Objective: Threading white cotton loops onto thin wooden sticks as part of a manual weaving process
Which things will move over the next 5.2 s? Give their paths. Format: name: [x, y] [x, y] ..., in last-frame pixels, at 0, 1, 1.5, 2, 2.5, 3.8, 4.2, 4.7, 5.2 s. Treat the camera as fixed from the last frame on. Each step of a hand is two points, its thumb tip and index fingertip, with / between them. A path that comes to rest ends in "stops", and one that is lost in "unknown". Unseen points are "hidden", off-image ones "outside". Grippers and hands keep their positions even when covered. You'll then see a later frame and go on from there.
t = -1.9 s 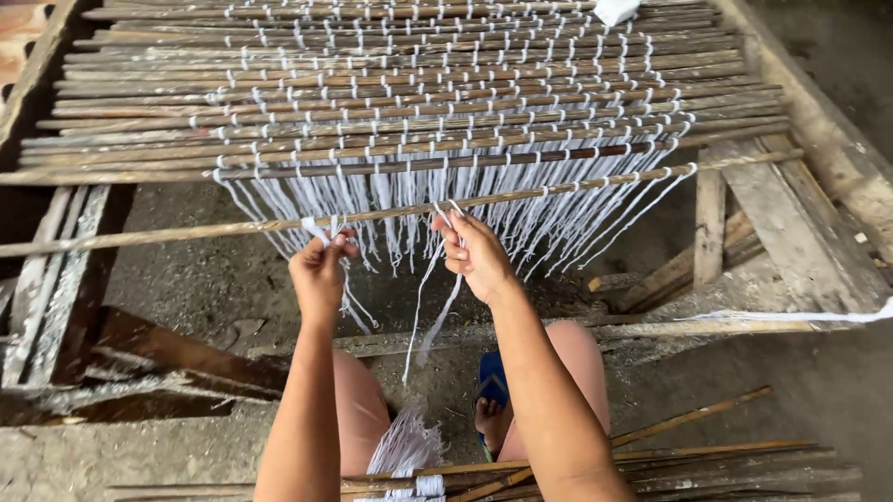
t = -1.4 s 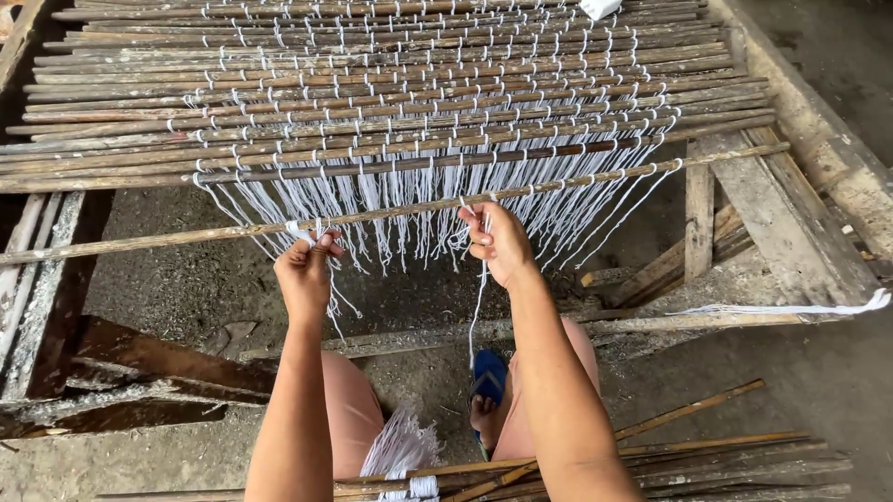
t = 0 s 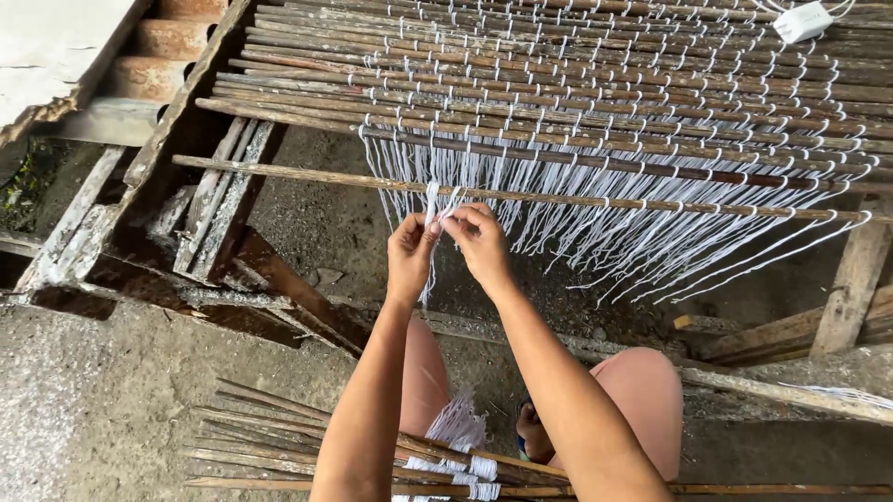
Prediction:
bunch of white cotton loops: [433, 204] [425, 198] [421, 205] [421, 207] [423, 209] [412, 207] [411, 204] [418, 207] [409, 200]
white cotton loop: [453, 199] [498, 199] [498, 192] [499, 196] [496, 200] [566, 213] stops
left hand: [439, 220]/[441, 224] [428, 218]/[433, 226] [434, 229]/[436, 233] [435, 232]/[436, 232] [433, 223]/[426, 208] [406, 214]/[415, 219] [407, 214]/[408, 215] [407, 220]/[419, 217] [390, 205]/[403, 209]
right hand: [443, 222]/[449, 217] [511, 216]/[508, 211] [454, 280]/[444, 295] [462, 277]/[452, 271] [449, 286]/[449, 257] [491, 268]/[481, 280] [456, 368]/[473, 381] [424, 207]/[423, 203] [452, 206]/[453, 205]

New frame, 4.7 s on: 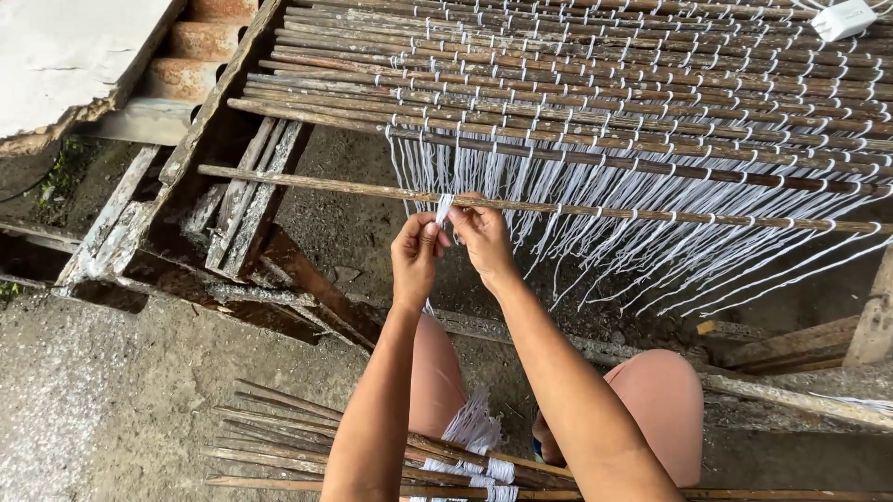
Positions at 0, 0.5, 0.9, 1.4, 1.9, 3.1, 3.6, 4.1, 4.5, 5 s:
bunch of white cotton loops: [444, 209] [437, 202] [426, 206] [423, 212] [421, 213] [420, 220] [417, 218] [411, 211] stops
white cotton loop: hidden [464, 213] [475, 208] [472, 213] [478, 216] [522, 219] stops
white cotton loop: hidden hidden hidden hidden [445, 210] [480, 219] [485, 212] stops
left hand: [433, 222]/[445, 220] [417, 207]/[430, 211] [424, 215]/[433, 217] [422, 221]/[430, 223] [418, 223]/[425, 223] [429, 221]/[437, 223] [411, 226]/[428, 223] [393, 217]/[400, 212] [392, 218]/[403, 216] [406, 219]/[415, 212]
right hand: [450, 209]/[449, 205] [478, 208]/[480, 208] [437, 221]/[438, 212] [423, 215]/[426, 210] [463, 211]/[467, 208] [465, 270]/[455, 289] [494, 389]/[507, 398] [410, 217]/[410, 215] [415, 219]/[417, 212] [466, 224]/[453, 220]

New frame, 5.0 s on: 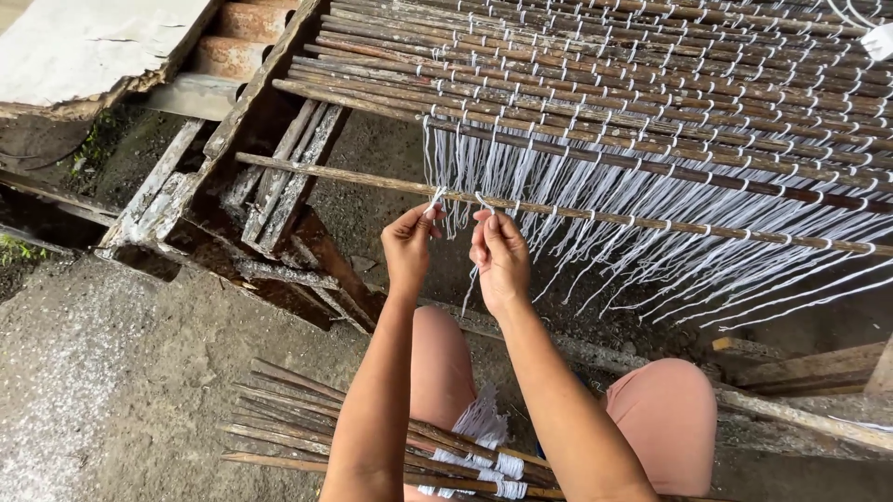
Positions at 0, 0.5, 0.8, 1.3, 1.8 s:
bunch of white cotton loops: [435, 199] [433, 202] [434, 204] [409, 200] [400, 195]
white cotton loop: [483, 202] [472, 203] [481, 202] [437, 199] [443, 199]
left hand: [431, 209]/[440, 202] [431, 214]/[441, 210] [421, 213]/[433, 219] [393, 207]/[399, 211] [396, 207]/[402, 214]
right hand: [490, 218]/[477, 213] [472, 278]/[456, 272] [483, 376]/[491, 389] [423, 213]/[414, 215] [446, 223]/[433, 224]

